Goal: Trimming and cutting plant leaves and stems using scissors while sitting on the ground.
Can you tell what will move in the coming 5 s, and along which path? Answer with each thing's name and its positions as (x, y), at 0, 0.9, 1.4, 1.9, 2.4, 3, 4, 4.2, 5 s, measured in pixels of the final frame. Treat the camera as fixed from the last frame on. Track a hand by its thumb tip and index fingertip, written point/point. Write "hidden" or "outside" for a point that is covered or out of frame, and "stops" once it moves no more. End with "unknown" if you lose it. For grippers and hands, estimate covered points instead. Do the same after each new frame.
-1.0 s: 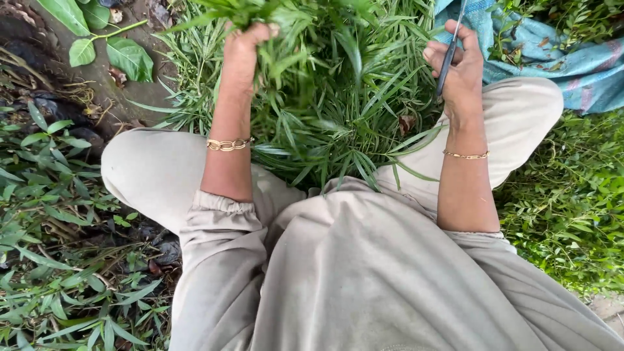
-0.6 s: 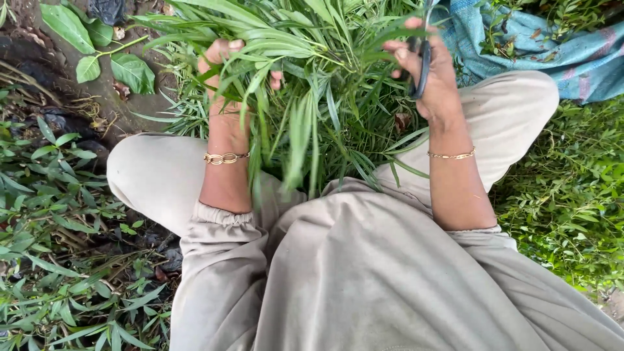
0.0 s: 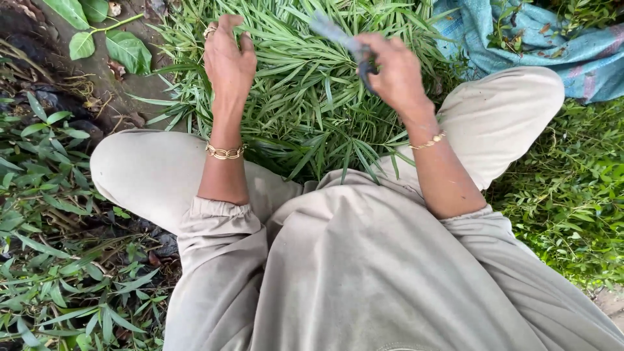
black-handled scissors: (355, 49) (397, 33) (433, 21) (396, 23) (414, 32) (406, 94) (338, 40) (337, 47) (378, 89)
leafy green stem: hidden (351, 22) (277, 13) (304, 21) (323, 39) (307, 22) (283, 16) (279, 24) hidden
left hand: (240, 36)/(236, 18) (342, 86)/(332, 83) (236, 12)/(250, 6) (248, 27)/(250, 18) (259, 43)/(261, 30) (274, 31)/(273, 12) (269, 47)/(281, 41) (260, 53)/(272, 47) (261, 89)/(234, 53)
right hand: (363, 61)/(359, 37) (346, 68)/(379, 5) (399, 31)/outside (375, 28)/outside (403, 22)/(403, 16) (391, 119)/(398, 91) (327, 83)/(339, 38) (328, 90)/(339, 49) (363, 94)/(373, 78)

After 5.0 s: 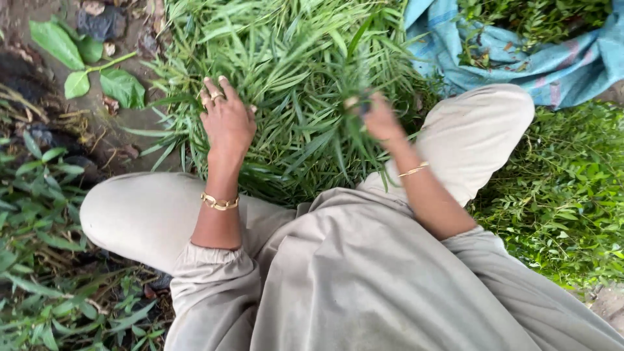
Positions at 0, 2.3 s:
black-handled scissors: (363, 102) (579, 175)
left hand: (251, 110)/(223, 78) (209, 66)/(226, 71)
right hand: (349, 108)/(358, 92) (575, 204)/(588, 177)

